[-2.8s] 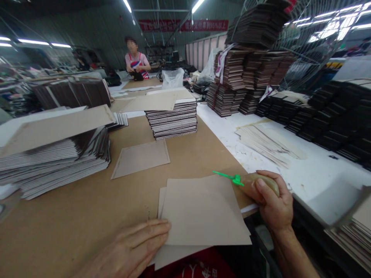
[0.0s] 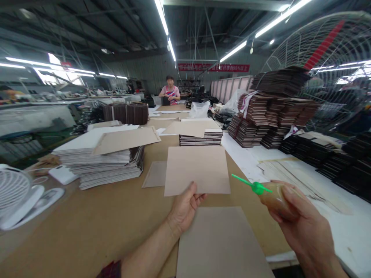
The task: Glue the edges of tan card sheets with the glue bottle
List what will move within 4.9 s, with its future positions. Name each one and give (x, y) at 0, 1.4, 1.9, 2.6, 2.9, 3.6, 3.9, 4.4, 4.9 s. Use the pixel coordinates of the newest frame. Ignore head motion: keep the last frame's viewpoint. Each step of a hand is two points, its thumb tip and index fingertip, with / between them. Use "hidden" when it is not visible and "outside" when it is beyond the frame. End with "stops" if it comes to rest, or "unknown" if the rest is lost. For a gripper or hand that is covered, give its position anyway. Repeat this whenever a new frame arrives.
glue bottle with green nozzle: (277, 198) (207, 202) (217, 190) (228, 176) (235, 168) (235, 170) (241, 167) (248, 165) (254, 166)
tan card sheet: (197, 170) (205, 179) (207, 179) (210, 186) stops
left hand: (196, 182)/(199, 182) (211, 195)/(212, 194) (210, 195)/(211, 186) (211, 198)/(212, 186) (212, 199)/(213, 189) (213, 198)/(215, 193) (213, 198)/(214, 193) (212, 198)/(211, 193) (212, 198)/(212, 195)
right hand: (283, 188)/(274, 184) (208, 202)/(206, 188) (217, 190)/(218, 175) (226, 173)/(229, 160) (234, 166)/(238, 152) (235, 169)/(238, 154) (239, 166)/(243, 151) (248, 164)/(252, 153) (253, 163)/(255, 155)

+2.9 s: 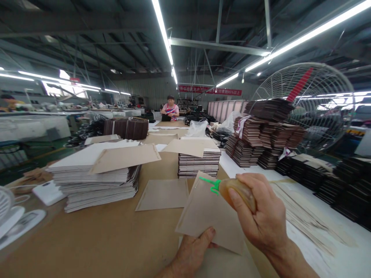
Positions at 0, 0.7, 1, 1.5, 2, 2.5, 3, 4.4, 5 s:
glue bottle with green nozzle: (237, 193) (237, 195) (242, 193) (249, 191) (255, 192) (265, 197) (272, 201) (281, 208) (290, 210)
left hand: (212, 227)/(213, 213) (213, 225)/(215, 219) (213, 225)/(215, 218) (213, 225)/(211, 219) (213, 225)/(212, 221) (214, 225)/(212, 222) (215, 224)/(212, 220) (214, 225)/(211, 224) (212, 222)/(211, 223)
right hand: (235, 192)/(238, 177) (236, 194)/(238, 179) (240, 191)/(243, 177) (249, 189)/(251, 179) (253, 188)/(254, 180) (261, 192)/(263, 185) (270, 196)/(272, 190) (281, 204)/(282, 197) (290, 206)/(291, 201)

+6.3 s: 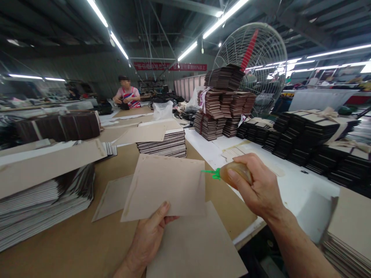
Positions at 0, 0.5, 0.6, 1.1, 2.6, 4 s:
glue bottle with green nozzle: (235, 174) (236, 175) (236, 178) (235, 189) (233, 213) (233, 197)
left hand: (169, 202)/(173, 200) (167, 201)/(172, 199) (167, 201)/(172, 200) (166, 201)/(170, 197) (164, 199)/(165, 195) (164, 199)/(165, 194)
right hand: (232, 172)/(234, 165) (235, 174)/(236, 166) (234, 177)/(235, 169) (233, 187)/(233, 178) (231, 214)/(228, 201) (230, 195)/(230, 186)

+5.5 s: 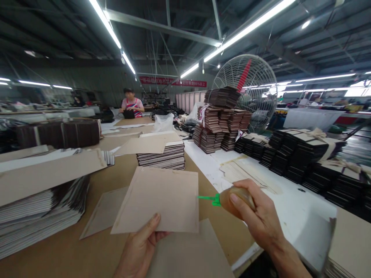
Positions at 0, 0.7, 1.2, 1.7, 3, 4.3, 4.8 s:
glue bottle with green nozzle: (235, 200) (261, 227) (264, 230) hidden (260, 229) (261, 227) (245, 222)
tan card sheet: (161, 199) (174, 191) (198, 182) (207, 180) stops
tan card sheet: (187, 256) (187, 256) (187, 256) (187, 256) (192, 269) (171, 198) (167, 189)
left hand: (160, 214)/(161, 208) (177, 198)/(176, 199) (201, 186)/(200, 185) (205, 189)/(209, 195) outside (143, 209)/(134, 223) (145, 186)/(147, 189)
right hand: (235, 194)/(236, 187) (270, 220)/(263, 213) (271, 226)/(266, 216) unknown

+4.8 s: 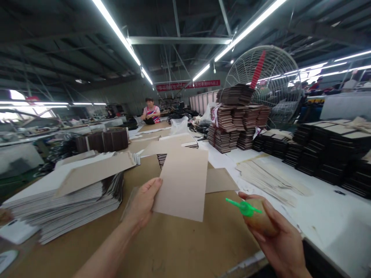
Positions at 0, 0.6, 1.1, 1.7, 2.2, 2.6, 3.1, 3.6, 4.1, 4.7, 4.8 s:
glue bottle with green nozzle: (259, 217) (228, 218) (240, 210) (208, 200) (171, 213) (169, 219) (170, 213) (170, 205) (176, 191) (182, 180) (180, 184)
tan card sheet: (183, 183) (196, 180) (189, 195) (185, 193) (180, 191) (179, 192) (179, 193) (181, 195) (185, 199) stops
left hand: (165, 180)/(167, 184) (189, 200)/(186, 200) (181, 204)/(184, 201) (180, 209)/(183, 205) (177, 208)/(181, 202) (173, 206)/(179, 199) (176, 206)/(180, 198) (179, 207)/(183, 201) (182, 209)/(185, 200) stops
right hand: (264, 205)/(250, 198) (229, 204)/(221, 198) (238, 197)/(231, 194) (206, 193)/(209, 185) (173, 212)/(171, 197) (172, 217)/(170, 203) (171, 213)/(169, 201) (171, 203)/(170, 191) (175, 193)/(175, 181) (181, 179)/(182, 167) (181, 180)/(180, 169)

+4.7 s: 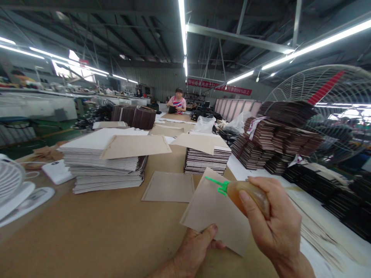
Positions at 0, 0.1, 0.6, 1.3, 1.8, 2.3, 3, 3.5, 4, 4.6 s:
glue bottle with green nozzle: (247, 198) (245, 201) (252, 193) (256, 186) (260, 191) (263, 191) (280, 202) (285, 204) (294, 210) (303, 218)
left hand: (218, 223)/(219, 212) (219, 223)/(219, 212) (219, 224)/(220, 214) (219, 225)/(220, 216) (218, 224)/(218, 215) (220, 225)/(220, 223) (222, 226)/(219, 221) (222, 228)/(219, 227) (221, 227)/(215, 220) (220, 227)/(214, 217)
right hand: (245, 195)/(249, 182) (245, 197)/(247, 183) (248, 194)/(251, 181) (254, 185)/(258, 173) (257, 187)/(260, 175) (262, 188)/(265, 178) (280, 196)/(281, 188) (283, 200)/(284, 191) (293, 205)/(292, 197) (302, 212)/(300, 205)

